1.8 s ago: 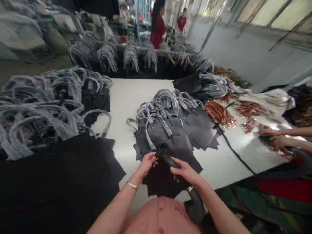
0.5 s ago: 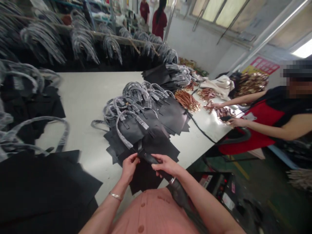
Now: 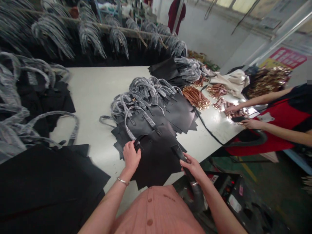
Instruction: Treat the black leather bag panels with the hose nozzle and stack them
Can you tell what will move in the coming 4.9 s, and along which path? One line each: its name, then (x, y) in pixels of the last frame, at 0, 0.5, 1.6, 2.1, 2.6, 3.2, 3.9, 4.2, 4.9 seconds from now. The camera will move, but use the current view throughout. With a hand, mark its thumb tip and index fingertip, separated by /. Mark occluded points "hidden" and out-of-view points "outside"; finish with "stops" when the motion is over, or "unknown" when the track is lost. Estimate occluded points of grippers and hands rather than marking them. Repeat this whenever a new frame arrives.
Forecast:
black hose nozzle: (180, 155) (195, 164) (170, 141) (218, 131) (185, 146) (163, 145) (161, 150) (156, 155) (174, 146)
black leather bag panel with wrapped handle: (155, 158) (156, 154) (157, 155) (175, 152) (158, 156) stops
left hand: (138, 149)/(135, 141) (152, 136)/(149, 131) (162, 134)/(162, 135) (175, 130)/(176, 133) unknown
right hand: (180, 160)/(181, 152) (196, 167)/(195, 164) (172, 150)/(171, 140) (214, 139)/(217, 130) (186, 153)/(187, 145) (164, 150)/(163, 143) (164, 155)/(162, 147) (156, 160)/(155, 151) (172, 146)/(172, 142)

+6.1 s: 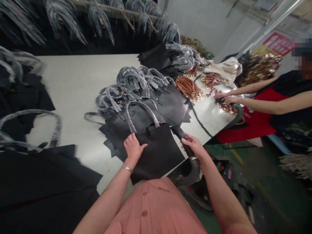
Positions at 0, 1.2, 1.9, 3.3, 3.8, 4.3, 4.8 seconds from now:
black hose nozzle: (180, 135) (155, 142) (150, 140) (141, 135) (141, 138) (137, 145) (141, 150)
black leather bag panel with wrapped handle: (156, 153) outside outside stops
black leather bag panel with wrapped handle: hidden (138, 143) (138, 143) (134, 155) (135, 158) (134, 160) (136, 150)
left hand: (144, 141)/(134, 133) outside (123, 134)/(114, 130) (126, 141)/(125, 134) (127, 139)/(125, 144) (131, 138)/(131, 143) (130, 137)/(134, 141)
right hand: (182, 139)/(181, 132) (155, 150)/(159, 140) (150, 146)/(154, 136) (140, 139)/(141, 131) (144, 146)/(145, 135) (140, 154)/(140, 144) (144, 153)/(140, 145)

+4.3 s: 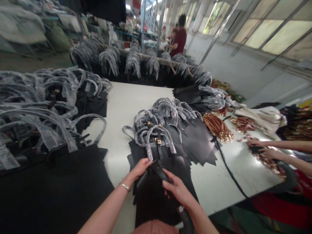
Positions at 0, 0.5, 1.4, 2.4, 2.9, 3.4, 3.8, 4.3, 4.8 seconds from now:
black hose nozzle: (160, 173) (163, 180) (189, 165) (190, 162) (184, 156) (190, 176) (184, 175) (175, 183) (177, 180)
black leather bag panel with wrapped handle: (158, 190) (164, 180) (172, 180) (172, 180) (172, 180) (172, 180) (166, 181) (170, 200) (167, 201)
left hand: (155, 162)/(153, 167) (155, 161)/(155, 166) (162, 177)/(167, 170) unknown
right hand: (164, 184)/(162, 172) (167, 185)/(162, 173) (190, 162)/(188, 161) (192, 161)/(190, 161) (183, 162)/(184, 157) (187, 184)/(192, 173) (183, 187)/(186, 173) (177, 196)/(174, 178) (178, 191)/(176, 176)

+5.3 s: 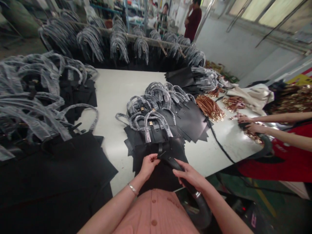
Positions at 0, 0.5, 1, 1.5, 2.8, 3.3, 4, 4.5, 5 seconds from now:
black hose nozzle: (173, 162) (168, 157) (163, 155) (155, 153) (147, 148) (158, 151) (153, 155) (195, 147) (198, 189)
black leather bag panel with wrapped handle: (160, 168) (158, 168) (157, 166) (157, 167) (151, 167) (154, 167) (157, 167) (162, 165) (160, 167)
left hand: (161, 160)/(162, 157) (160, 161)/(162, 159) (139, 150)/(136, 147) (139, 151)/(136, 147) (141, 151)/(140, 149) (144, 155)/(146, 155) (143, 156)/(145, 157) (144, 148)/(142, 147) (139, 148)/(137, 147)
right hand: (173, 170)/(170, 159) (169, 164)/(169, 154) (164, 165)/(165, 153) (154, 157)/(157, 149) (148, 156)/(148, 146) (156, 157)/(157, 148) (152, 162)/(154, 152) (191, 152)/(194, 146) (199, 194)/(198, 190)

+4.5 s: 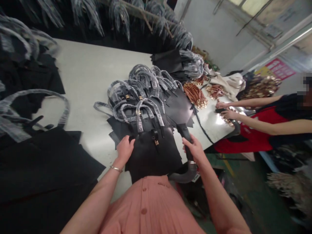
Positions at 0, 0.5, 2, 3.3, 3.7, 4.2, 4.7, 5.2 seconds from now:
black hose nozzle: (185, 135) (187, 171) (188, 166) hidden (182, 147) (165, 145) (163, 141) (157, 140)
black leather bag panel with wrapped handle: (154, 155) (151, 157) (149, 157) (119, 169) (149, 155) stops
left hand: (134, 140)/(130, 139) (128, 141)/(125, 139) (129, 142)/(127, 142) (130, 108)/(127, 105) (154, 140)/(155, 139) (150, 150)/(152, 145) (150, 151)/(153, 146) (150, 155)/(154, 151)
right hand: (182, 140)/(184, 133) (188, 175)/(187, 171) (189, 167)/(189, 168) unknown

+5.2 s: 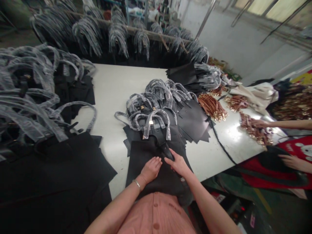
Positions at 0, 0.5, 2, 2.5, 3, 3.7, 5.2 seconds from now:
black hose nozzle: (167, 152) (164, 152) (146, 153) (174, 152) (176, 151) (175, 150) (172, 153)
black leather bag panel with wrapped handle: (156, 166) (156, 166) (156, 166) (155, 164) (156, 169) (152, 166) (56, 173)
left hand: (159, 166)/(163, 163) (158, 166)/(162, 163) (159, 172)/(162, 168) (161, 134)/(160, 134) (164, 146)/(163, 138) (147, 147)/(142, 140) (141, 122)/(132, 113)
right hand: (167, 159)/(169, 149) (163, 159)/(165, 149) (146, 163)/(146, 148) (172, 162)/(178, 149) (175, 160)/(177, 147) (174, 159)/(178, 149) (171, 161)/(176, 151)

